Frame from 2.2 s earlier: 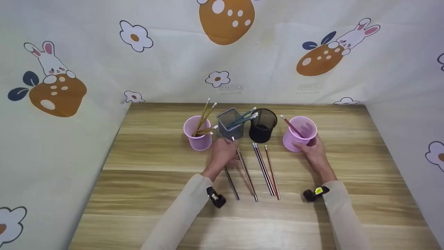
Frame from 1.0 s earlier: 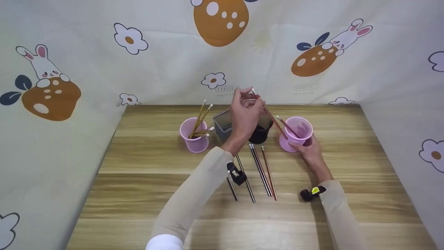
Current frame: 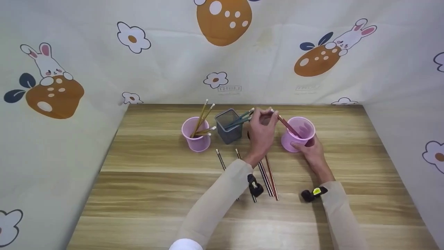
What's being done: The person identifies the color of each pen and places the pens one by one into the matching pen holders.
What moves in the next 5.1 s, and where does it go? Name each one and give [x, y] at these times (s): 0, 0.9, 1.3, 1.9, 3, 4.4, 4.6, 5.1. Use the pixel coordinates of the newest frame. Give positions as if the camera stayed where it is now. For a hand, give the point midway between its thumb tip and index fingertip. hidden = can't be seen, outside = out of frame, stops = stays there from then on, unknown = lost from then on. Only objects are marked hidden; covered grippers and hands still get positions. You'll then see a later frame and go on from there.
red pencil: [287, 125] [293, 133] [292, 127] stops
red pencil: [265, 174] [265, 174] [265, 174] [265, 174] [261, 164] [285, 122] [286, 114] [291, 123]
left hand: [273, 114] [284, 130] [280, 128] [259, 149] [254, 149] [271, 103] [271, 98] [281, 112]

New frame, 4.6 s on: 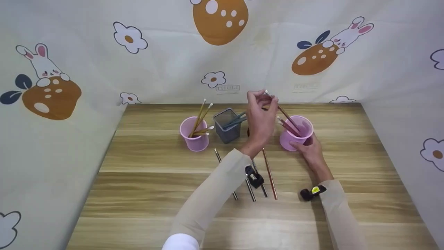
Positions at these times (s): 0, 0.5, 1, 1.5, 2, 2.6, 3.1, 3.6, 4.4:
red pencil: [284, 113] [289, 122] [288, 127] stops
red pencil: [269, 173] [269, 173] [269, 173] [269, 173] [269, 173] [269, 173] [269, 173] [271, 171] [280, 137]
left hand: [269, 97] [279, 111] [279, 123] [280, 128] [278, 130] [265, 150] [261, 154] [266, 150] [268, 119]

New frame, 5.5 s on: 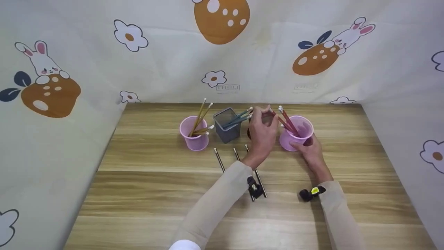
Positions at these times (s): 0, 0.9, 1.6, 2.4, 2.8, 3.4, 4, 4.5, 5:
black pencil: [223, 167] [223, 167] [223, 167] [223, 167] [223, 167] [223, 167] [224, 172] [226, 172] [238, 159]
left hand: [272, 116] [279, 126] [271, 128] [235, 146] [216, 152] [216, 156] [214, 155] [218, 152] [232, 134]
right hand: [293, 136] [294, 135] [294, 136] [289, 155] [271, 148] [262, 130] [257, 125] stops

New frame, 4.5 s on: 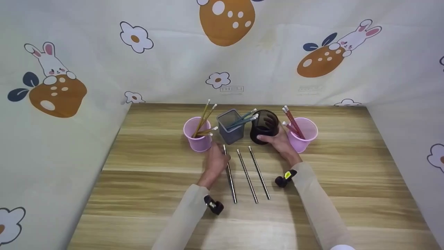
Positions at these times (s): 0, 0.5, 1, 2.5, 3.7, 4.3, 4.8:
black pencil: [230, 174] [242, 161] [253, 130] [259, 126] stops
left hand: [221, 154] [235, 135] [238, 108] [244, 122] [237, 148] [240, 157] [237, 156]

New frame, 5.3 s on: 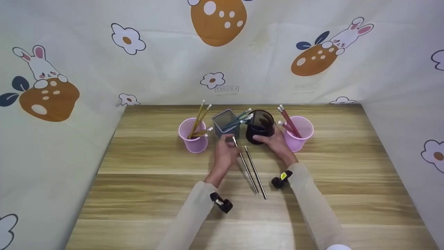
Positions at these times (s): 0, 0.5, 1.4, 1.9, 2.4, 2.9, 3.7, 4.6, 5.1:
black pencil: [246, 165] [246, 146] [245, 117] [253, 122] stops
black pencil: [255, 172] [255, 172] [255, 172] [255, 172] [255, 172] [255, 172] [255, 172] [249, 174] [244, 175]
left hand: [233, 145] [228, 129] [228, 113] [237, 118] [237, 121] [238, 122] [240, 142] [244, 157] [240, 155]

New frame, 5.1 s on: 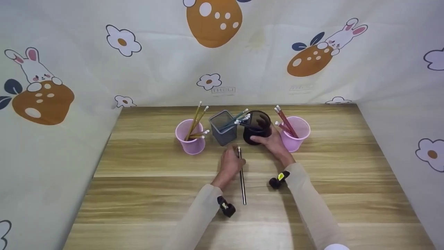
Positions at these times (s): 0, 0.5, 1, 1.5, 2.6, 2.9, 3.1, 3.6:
black pencil: [242, 176] [242, 169] [244, 153] [242, 127] [251, 124] [253, 128] stops
left hand: [237, 156] [240, 146] [235, 131] [225, 114] [236, 121] [241, 125] [243, 127] [240, 129]

